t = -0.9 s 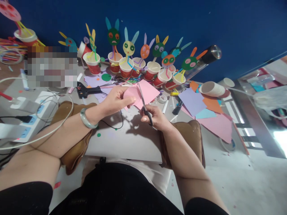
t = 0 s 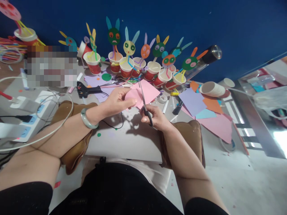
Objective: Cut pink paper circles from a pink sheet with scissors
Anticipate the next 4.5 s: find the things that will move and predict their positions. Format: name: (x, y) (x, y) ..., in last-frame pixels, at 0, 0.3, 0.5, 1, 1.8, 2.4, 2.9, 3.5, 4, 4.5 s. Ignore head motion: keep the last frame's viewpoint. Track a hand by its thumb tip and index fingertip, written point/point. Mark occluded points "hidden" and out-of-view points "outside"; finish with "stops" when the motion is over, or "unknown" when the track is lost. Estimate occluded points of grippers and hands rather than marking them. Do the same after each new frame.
left hand: (136, 101)/(132, 105) (135, 101)/(131, 104) (135, 101)/(131, 104) (135, 100)/(132, 103) (134, 100)/(132, 103) (134, 101)/(131, 104) (133, 100)/(130, 103) (135, 98)/(128, 103) (133, 98)/(126, 101) (131, 96)/(129, 99)

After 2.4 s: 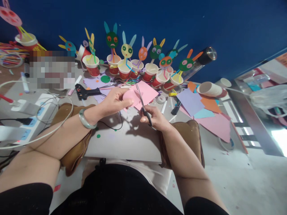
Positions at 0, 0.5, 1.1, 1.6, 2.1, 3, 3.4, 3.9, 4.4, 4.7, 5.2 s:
left hand: (132, 102)/(129, 105) (131, 101)/(128, 104) (133, 99)/(126, 104) (131, 99)/(125, 103) (129, 97)/(127, 100) (130, 95)/(127, 99) (129, 95)/(127, 98) (128, 94)/(128, 97) (131, 100)/(127, 103) stops

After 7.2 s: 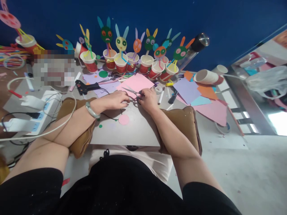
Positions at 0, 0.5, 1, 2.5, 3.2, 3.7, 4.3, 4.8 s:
black-handled scissors: (137, 94) (169, 82) (157, 89) (137, 97) (138, 97) stops
large pink paper sheet: (137, 84) (144, 69) (137, 79) (116, 50) (120, 58) stops
left hand: (127, 104)/(128, 105) (134, 117)/(138, 114) (137, 88)/(136, 86) (126, 77)/(125, 84) (131, 82)/(127, 88) stops
right hand: (140, 99)/(139, 96) (153, 88)/(157, 89) (142, 93)/(148, 95) (130, 105)/(133, 104) (133, 103)/(134, 105) (132, 103)/(134, 106) (132, 102)/(135, 106) (133, 102)/(136, 106)

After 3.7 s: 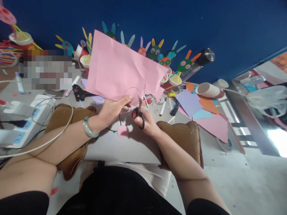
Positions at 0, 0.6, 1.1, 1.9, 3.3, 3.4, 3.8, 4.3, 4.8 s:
large pink paper sheet: (125, 69) (125, 71) (124, 71) (125, 69) (125, 68) (125, 68) (126, 67) (127, 66) (131, 66)
left hand: (134, 94)/(129, 100) (135, 95)/(130, 99) (135, 95)/(129, 100) (134, 94)/(129, 99) (133, 92)/(127, 99) (133, 93)/(127, 99) (136, 95)/(127, 95) (134, 95)/(127, 96) (133, 94)/(128, 94)
right hand: (134, 119)/(134, 118) (135, 118)/(136, 119) (135, 117)/(137, 119) (135, 116)/(138, 118) (134, 116)/(142, 118) (134, 116)/(142, 118) (135, 117)/(140, 118) (135, 117)/(143, 118) (135, 118)/(143, 117)

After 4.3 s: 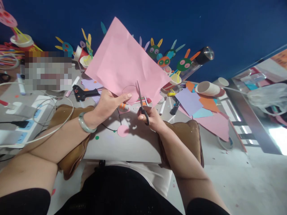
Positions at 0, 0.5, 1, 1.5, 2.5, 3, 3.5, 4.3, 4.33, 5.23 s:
large pink paper sheet: (126, 66) (130, 66) (132, 65) (133, 68) (134, 67) (134, 68) (133, 69) (124, 72) (124, 71) (127, 73)
left hand: (133, 94)/(126, 96) (132, 93)/(127, 94) (136, 95)/(126, 101) (133, 95)/(129, 95) (131, 93)/(129, 91) (131, 94)/(130, 93) (129, 91)/(128, 90) (126, 86)/(124, 85) (127, 87)/(124, 85) unknown
right hand: (135, 116)/(142, 117) (135, 117)/(143, 117) (136, 117)/(142, 117) (136, 118)/(143, 117) (136, 117)/(143, 119) (136, 118)/(144, 120) (138, 121)/(142, 121) (144, 123)/(146, 123) (143, 123)/(146, 123) (139, 122)/(144, 122)

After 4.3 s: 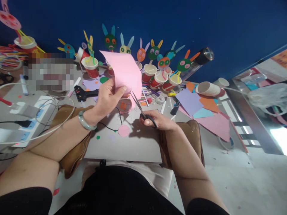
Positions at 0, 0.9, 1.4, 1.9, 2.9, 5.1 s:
large pink paper sheet: (126, 72) (128, 73) (129, 74) (136, 82) (137, 80) (140, 81)

